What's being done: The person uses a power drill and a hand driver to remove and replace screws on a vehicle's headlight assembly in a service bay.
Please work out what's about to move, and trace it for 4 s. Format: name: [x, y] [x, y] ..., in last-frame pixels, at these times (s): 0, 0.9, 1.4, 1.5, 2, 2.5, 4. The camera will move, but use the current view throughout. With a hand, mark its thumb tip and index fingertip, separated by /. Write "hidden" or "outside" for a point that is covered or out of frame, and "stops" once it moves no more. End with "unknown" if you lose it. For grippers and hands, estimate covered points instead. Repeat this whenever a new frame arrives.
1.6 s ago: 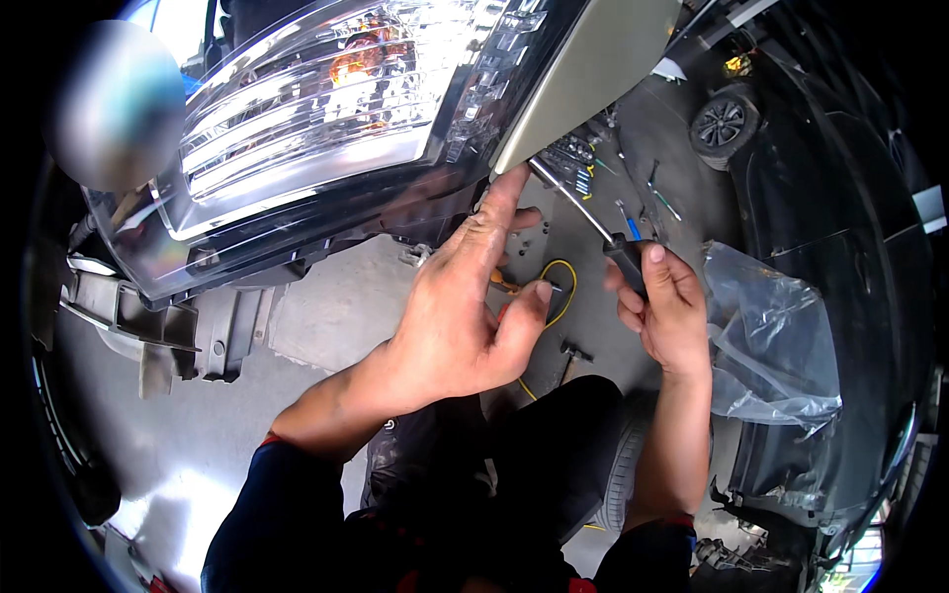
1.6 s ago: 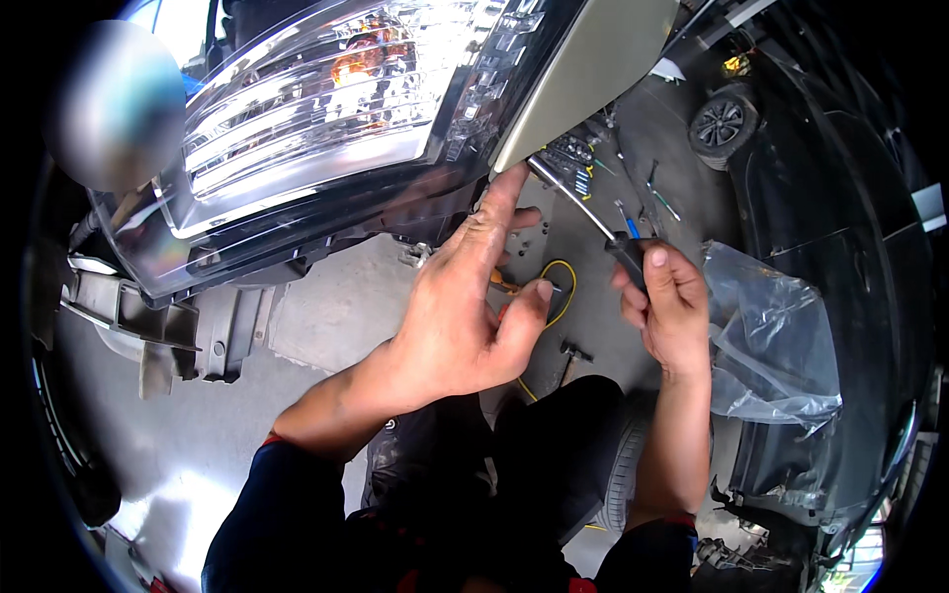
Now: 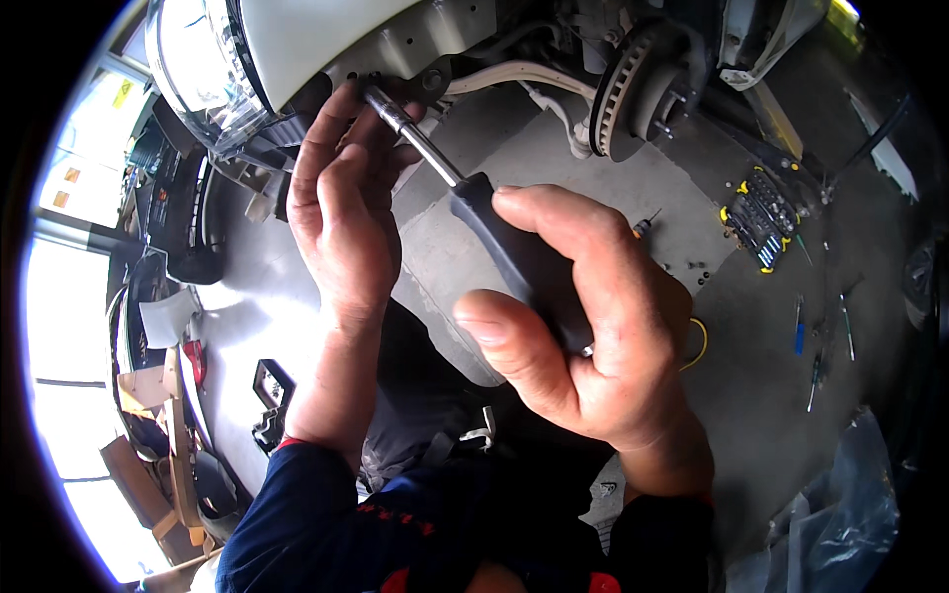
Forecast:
black-handled socket driver: [460, 184] [532, 272] [541, 315] [543, 322] [527, 315] stops
orange corded power drill: [625, 250] [625, 250] [625, 250] [625, 250] [620, 245] [667, 257] [572, 197]
left hand: [347, 147]/[353, 88] [476, 210]/[482, 218] [516, 288]/[522, 291] [507, 295]/[506, 297] [518, 314]/[520, 312] [373, 193]/[409, 184] [542, 240]/[652, 147]
right hand: [463, 304]/[502, 202] [516, 297]/[526, 271] [530, 351]/[526, 332] [543, 346]/[538, 330] [601, 294]/[619, 273] [661, 300]/[670, 290] [668, 441]/[664, 370]

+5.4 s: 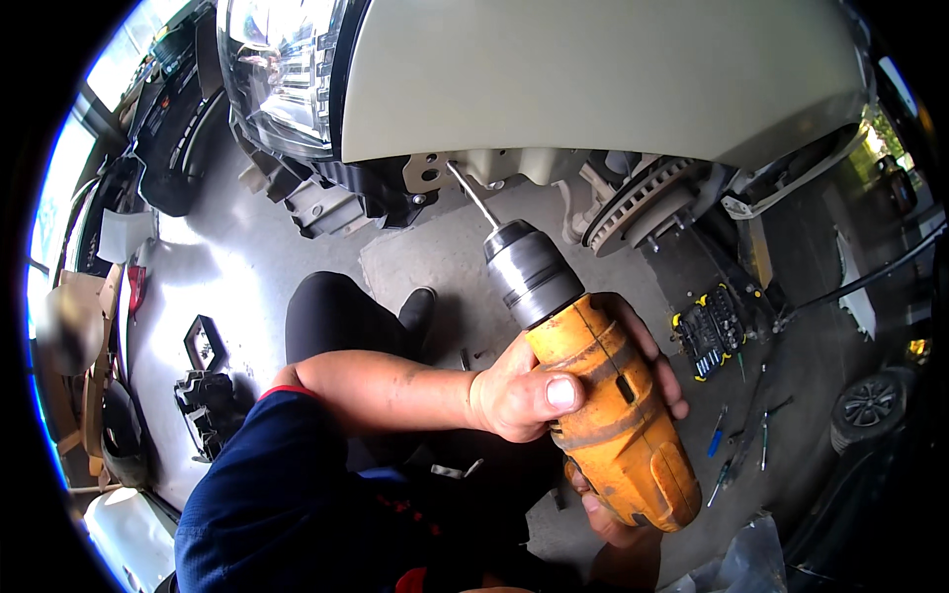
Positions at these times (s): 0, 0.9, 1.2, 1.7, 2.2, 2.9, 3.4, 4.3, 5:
orange corded power drill: [596, 380] [608, 368] [612, 366] [609, 358] [616, 357] [615, 354] [612, 349] [620, 345] [630, 492]
right hand: [600, 465]/[602, 423] [605, 487]/[612, 446] [608, 485]/[622, 442] [614, 480]/[636, 432] [620, 480]/[653, 427] [621, 476]/[667, 414] [624, 469]/[672, 406] [617, 464]/[664, 403] [607, 524]/[611, 499]

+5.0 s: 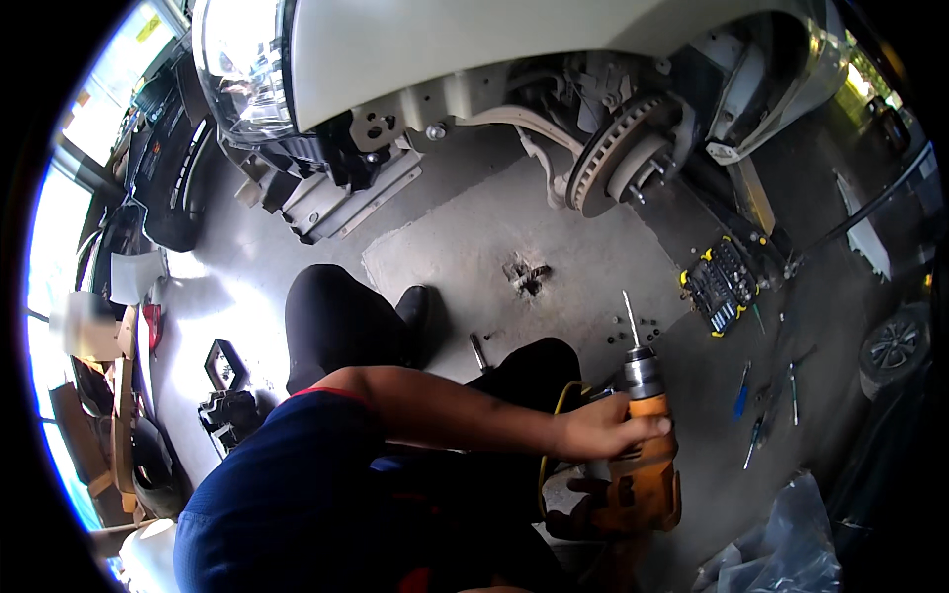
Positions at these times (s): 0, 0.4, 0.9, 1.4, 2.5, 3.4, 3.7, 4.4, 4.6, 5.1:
black-handled socket driver: [480, 357] [480, 357] [480, 357] [480, 357] [558, 370] [530, 370] [532, 331] [469, 264] [454, 255] [440, 230]
small metal screw: hidden hidden hidden hidden [556, 293] [476, 257] [426, 214] [399, 137] [407, 134] [430, 146]
left hand: [665, 430]/[664, 432] [529, 322]/[537, 326] [421, 314]/[428, 308] [444, 265]/[450, 267] [560, 285]/[560, 293] [488, 275]/[493, 273] [437, 227]/[443, 226] [393, 147]/[425, 137] [395, 142]/[427, 136] [406, 145]/[450, 139]
right hand: [629, 484]/[632, 457] [612, 472]/[659, 459] [604, 438]/[633, 434] [627, 427]/[631, 422] [550, 404]/[556, 403] [549, 417]/[560, 393] [554, 377]/[577, 347] [497, 327]/[525, 287] [490, 330]/[518, 289] [517, 311]/[543, 290]

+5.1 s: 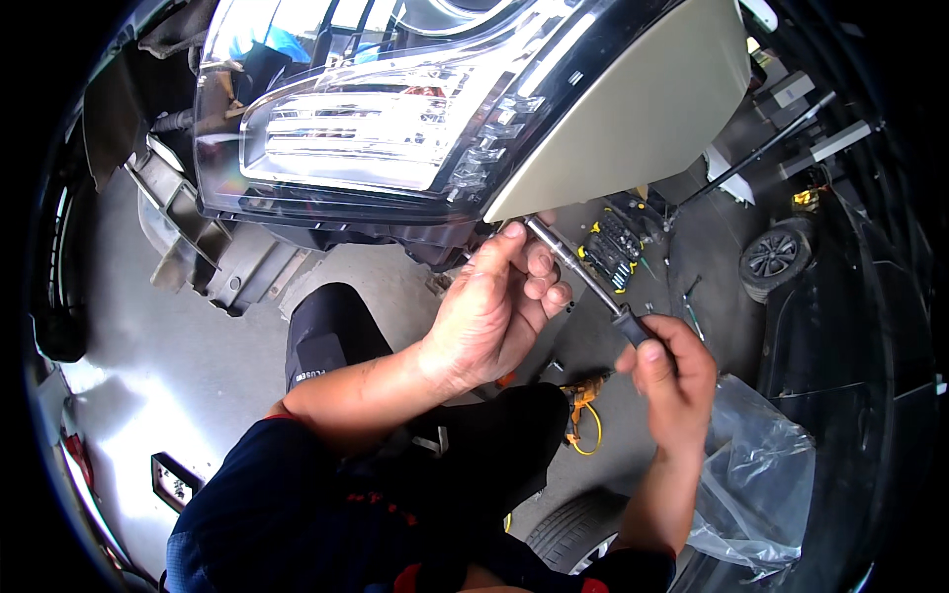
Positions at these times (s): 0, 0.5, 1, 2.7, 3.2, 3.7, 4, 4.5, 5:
black-handled socket driver: [615, 308] [618, 299] [632, 288] [629, 299] [636, 307] [619, 307] [615, 313] [626, 310] [616, 291]
small metal screw: [523, 218] [534, 222] [531, 225] [531, 198] [537, 195] [552, 196] [553, 204] [554, 203] [555, 190]
left hand: [513, 220]/[549, 214] [423, 180]/[471, 173] [439, 140]/[509, 143] [421, 137]/[483, 130] [418, 139]/[494, 135] [406, 140]/[497, 127] [404, 145]/[487, 125] [419, 144]/[491, 136] [417, 147]/[496, 146]
right hand: [646, 343]/[641, 324] [633, 341]/[646, 311] [649, 331]/[664, 301] [689, 325]/[667, 310] [678, 330]/[674, 300] [687, 315]/[653, 319] [659, 327]/[620, 322] [637, 323]/[653, 293] [626, 315]/[627, 280]

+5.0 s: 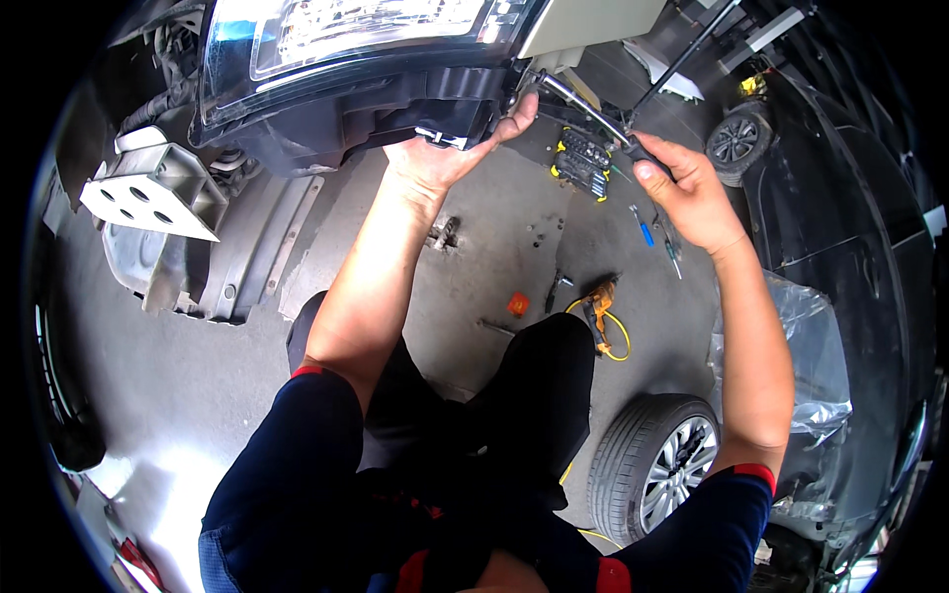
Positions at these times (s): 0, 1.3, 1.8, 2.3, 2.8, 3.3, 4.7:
black-handled socket driver: [623, 139] [641, 137] [641, 132] [647, 134] [645, 133] [636, 136] [632, 138]
left hand: [400, 65]/[477, 46] [393, 66]/[458, 37] [392, 68]/[460, 44] [395, 67]/[463, 48] [396, 67]/[467, 45] [389, 69]/[451, 47] [393, 67]/[461, 44]
right hand: [636, 166]/[624, 139] [670, 151]/[657, 135] [654, 151]/[665, 134] [656, 151]/[668, 127] [653, 158]/[666, 127] [640, 155]/[646, 135] [654, 141]/[623, 167]

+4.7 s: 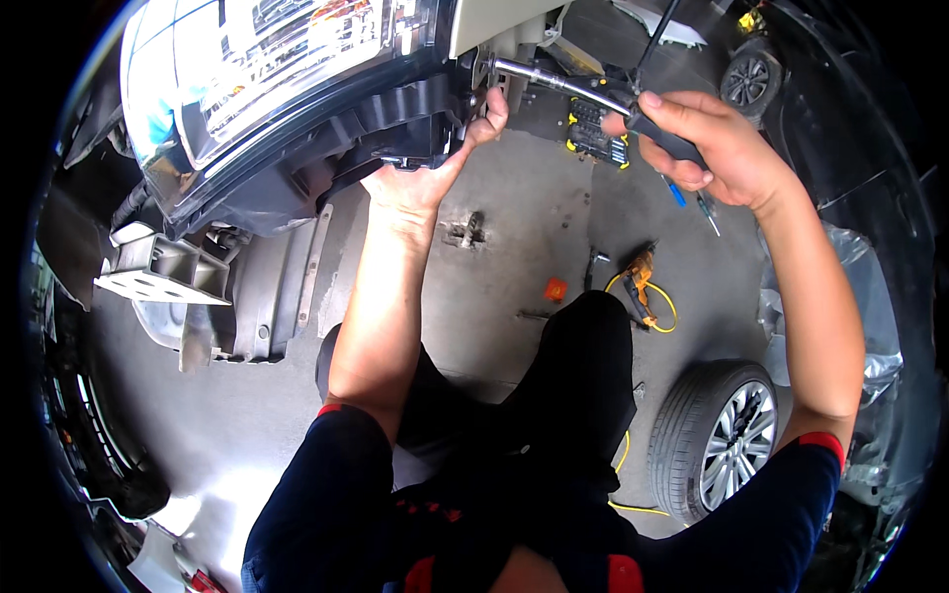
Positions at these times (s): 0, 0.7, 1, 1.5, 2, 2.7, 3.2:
small metal screw: [494, 64] [496, 60] [491, 63] [492, 64] [495, 61] [490, 62] [537, 54]
left hand: [350, 93]/[412, 50] [358, 91]/[423, 58] [353, 90]/[414, 47] [355, 90]/[438, 54] [361, 91]/[437, 51] [355, 97]/[406, 64] [344, 101]/[380, 79]
right hand: [648, 108]/[620, 145] [653, 129]/[655, 93] [652, 103]/[619, 125] [641, 96]/[621, 138] [650, 101]/[623, 125] [655, 140]/[654, 104] [643, 109]/[630, 135]

